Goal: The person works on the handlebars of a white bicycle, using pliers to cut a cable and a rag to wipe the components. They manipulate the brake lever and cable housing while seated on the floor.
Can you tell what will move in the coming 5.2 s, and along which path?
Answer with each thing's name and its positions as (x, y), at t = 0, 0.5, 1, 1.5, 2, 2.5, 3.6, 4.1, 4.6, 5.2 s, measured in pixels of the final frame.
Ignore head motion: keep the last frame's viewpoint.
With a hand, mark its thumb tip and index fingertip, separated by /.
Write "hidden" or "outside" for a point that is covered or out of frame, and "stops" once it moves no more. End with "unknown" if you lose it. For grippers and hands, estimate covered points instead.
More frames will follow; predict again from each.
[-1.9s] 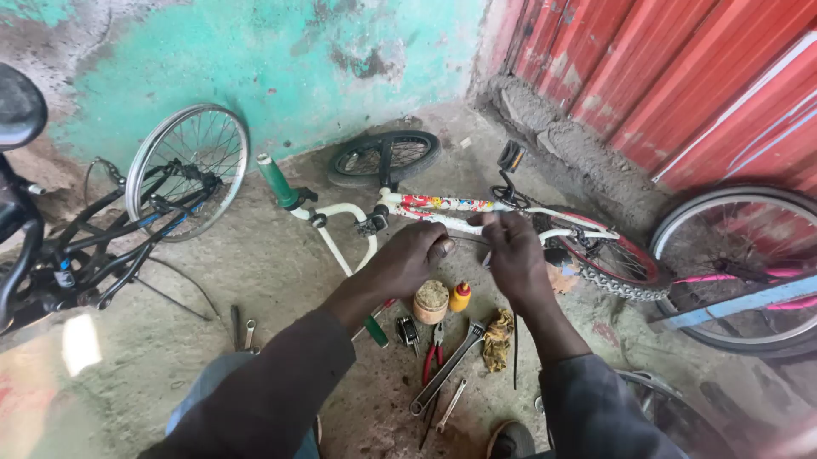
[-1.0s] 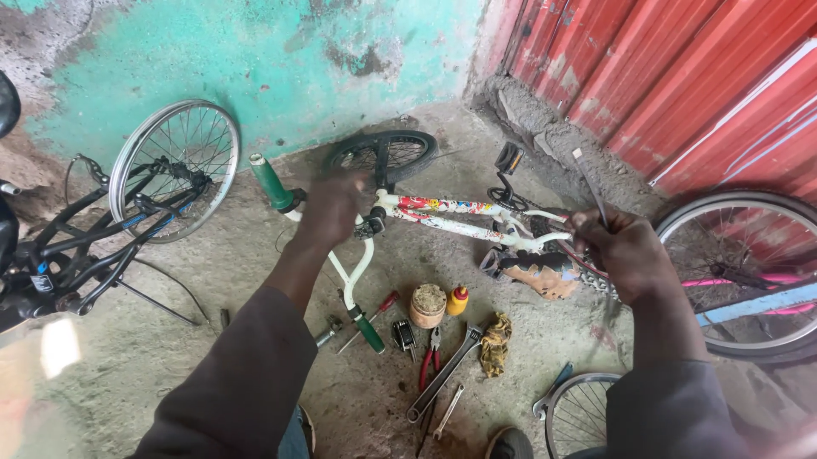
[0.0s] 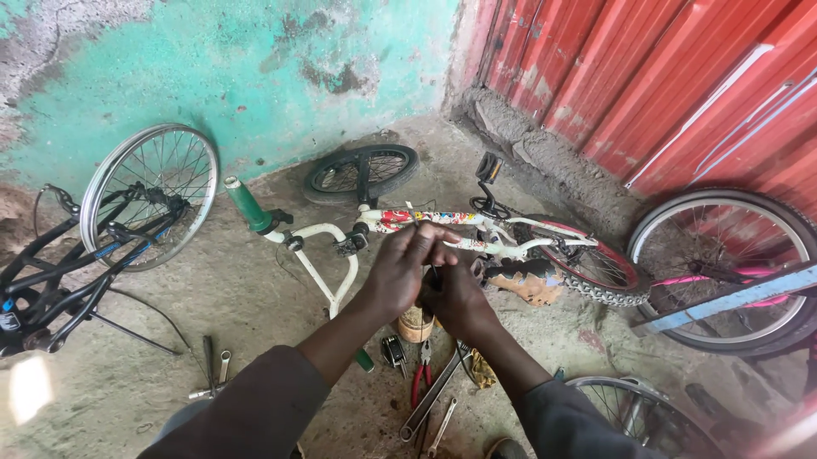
black brake cable with housing: (457, 347) (405, 267) (383, 228) (396, 226) (410, 233) (314, 269) (318, 274) (307, 270) (302, 264) (296, 267)
left hand: (428, 225)/(456, 240) (343, 186)/(377, 209) (413, 230)/(408, 248) (420, 231)/(418, 249) (397, 236)/(423, 248) (403, 244)/(408, 256) (403, 244)/(412, 259) (400, 246)/(404, 256) (403, 259)/(404, 266) (403, 268)/(404, 272)
right hand: (421, 294)/(418, 296) (459, 237)/(459, 235) (467, 229)/(444, 258) (433, 246)/(432, 245) (467, 220)/(464, 216) (450, 231)/(449, 231) (448, 231)/(449, 233) (430, 260)/(423, 225) (423, 258)/(425, 264) (419, 265)/(420, 271)

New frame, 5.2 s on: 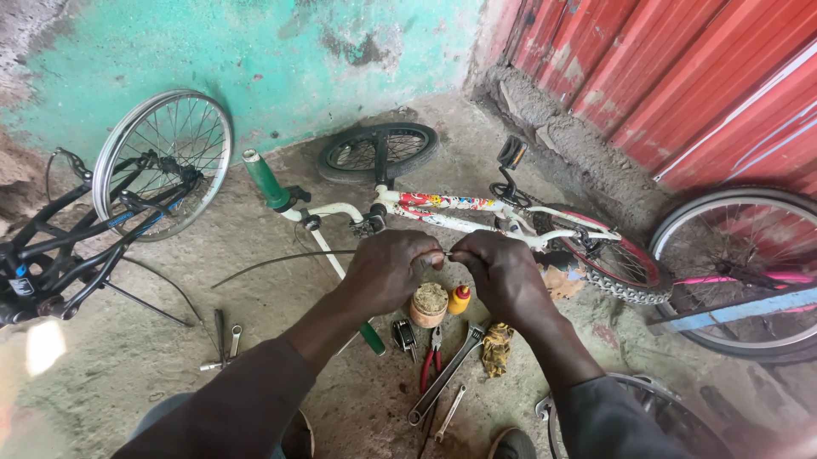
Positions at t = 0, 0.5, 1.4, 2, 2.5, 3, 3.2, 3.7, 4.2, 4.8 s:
black brake cable with housing: (325, 252) (318, 245) (291, 253) (292, 266) (296, 270) (294, 269) (292, 266) (285, 269) (261, 272) (254, 265)
left hand: (438, 257)/(437, 261) (425, 249)/(423, 258) (407, 256)/(413, 258) (396, 256)/(402, 252) (398, 254)/(403, 254) (399, 261)/(405, 264) (390, 255)/(396, 263) (388, 259)/(387, 269) (359, 250)/(372, 245) (343, 248)/(350, 250)
right hand: (456, 255)/(456, 261) (466, 249)/(465, 256) (442, 257)/(440, 259) (407, 252)/(405, 260) (424, 258)/(425, 260) (409, 263)/(414, 271) (419, 259)/(425, 264) (394, 263)/(403, 268) (369, 264)/(379, 266) (364, 246)/(374, 249)

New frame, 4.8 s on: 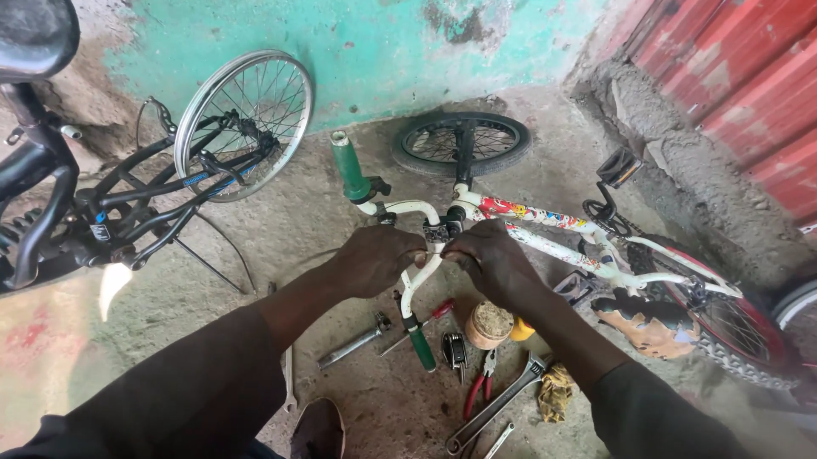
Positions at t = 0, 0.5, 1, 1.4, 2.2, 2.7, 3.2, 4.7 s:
black brake cable with housing: (324, 252) (325, 249) (314, 245) (442, 237) (307, 235) (315, 247) (320, 262) (323, 253)
left hand: (420, 251)/(425, 252) (426, 264)/(438, 258) (421, 238)/(435, 239) (432, 242)/(441, 236) (426, 241)/(433, 242) (415, 235)/(426, 234) (418, 230)/(427, 240) (425, 244)/(424, 253)
right hand: (447, 256)/(455, 259) (448, 250)/(454, 253) (457, 247)/(454, 245) (461, 236)/(447, 234) (459, 252)/(449, 249) (460, 241)/(454, 238) (447, 261)/(445, 259) (442, 252)/(447, 256)

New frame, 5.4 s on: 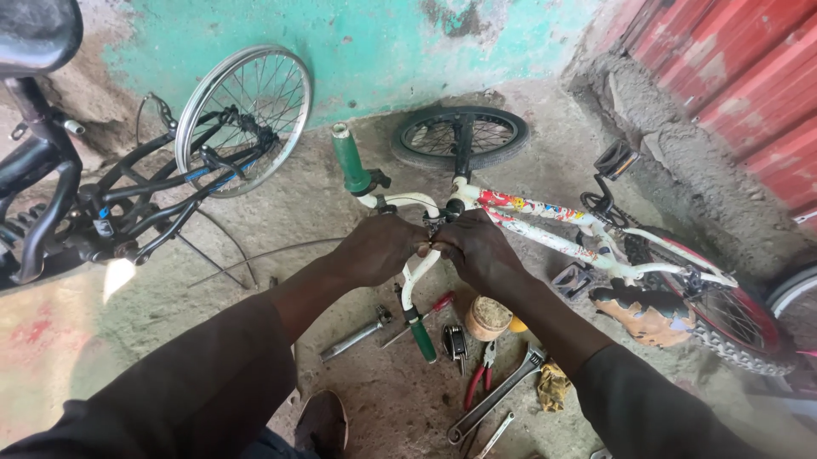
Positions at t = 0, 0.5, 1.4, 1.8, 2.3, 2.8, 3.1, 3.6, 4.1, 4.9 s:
black brake cable with housing: (313, 242) (310, 243) (258, 258) (263, 246) (272, 250) (274, 256) (271, 245) (398, 249) (397, 263) (455, 362)
left hand: (425, 237)/(423, 250) (420, 234)/(414, 248) (359, 235)/(370, 241) (366, 237)/(371, 245) (386, 247)/(378, 256) (376, 248)/(384, 247) (374, 242)/(382, 240) (386, 245)/(399, 247) (392, 251)/(402, 274) (489, 274)/(498, 292)
right hand: (429, 247)/(441, 252) (440, 238)/(448, 238) (395, 236)/(398, 241) (395, 238)/(397, 243) (398, 247)/(402, 250) (397, 248)/(397, 248) (408, 242)/(404, 243) (406, 245)/(411, 252) (409, 249)/(412, 253) (581, 339)/(581, 339)

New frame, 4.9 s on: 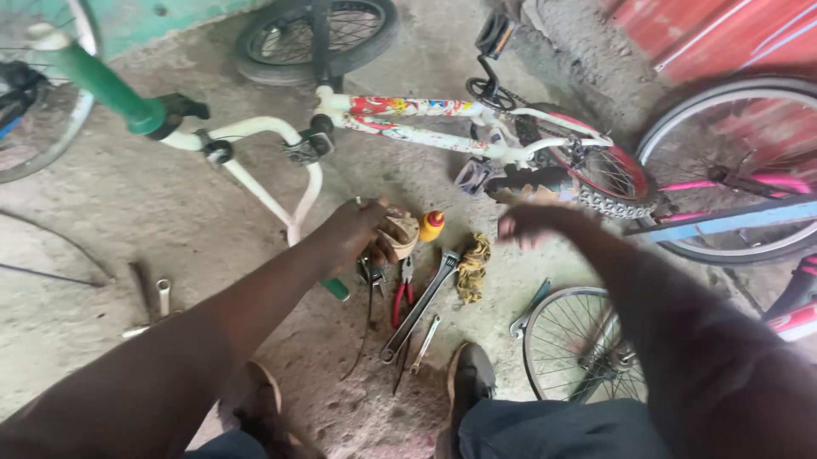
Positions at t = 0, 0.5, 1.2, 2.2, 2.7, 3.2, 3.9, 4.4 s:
black brake cable with housing: (370, 306) (317, 308) (293, 386) (235, 368) (278, 379) (244, 347) (212, 327) (198, 320)
dirty yellow rag: (472, 268) (470, 268) (295, 262) (273, 196) (311, 183) (237, 191) (263, 216) (180, 204)
left hand: (383, 199)/(401, 216) (311, 200)/(335, 209) (227, 172)/(309, 190) (314, 234)/(322, 185) (312, 206)/(358, 192) (151, 109)/(291, 123) (261, 182)/(266, 172) (167, 148)/(133, 118)
right hand: (499, 237)/(500, 235) (488, 264)/(474, 259) (281, 207)/(279, 223) (270, 146)/(232, 148) (313, 123)/(304, 164) (254, 160)/(247, 167) (276, 163)/(271, 160) (269, 194)/(274, 188)

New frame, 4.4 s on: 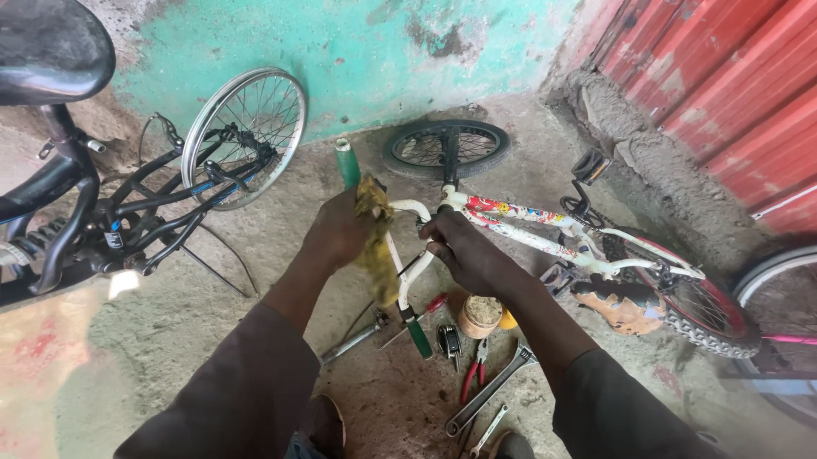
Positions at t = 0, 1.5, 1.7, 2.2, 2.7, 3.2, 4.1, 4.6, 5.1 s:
black brake cable with housing: (363, 312) (335, 243) (414, 244) (344, 358) (323, 242) (326, 256) (302, 265) (300, 264) (425, 244)
dirty yellow rag: (375, 240) hidden (375, 283) (398, 301) (383, 302) (369, 303) (359, 296) (361, 293) (373, 298)
left hand: (384, 208)/(363, 189) (406, 248)/(408, 249) (393, 250)/(404, 242) (413, 271)/(430, 283) (409, 250)/(411, 259) (410, 252)/(410, 254) (406, 245)/(405, 248) (403, 248)/(403, 257) (418, 246)/(412, 254)

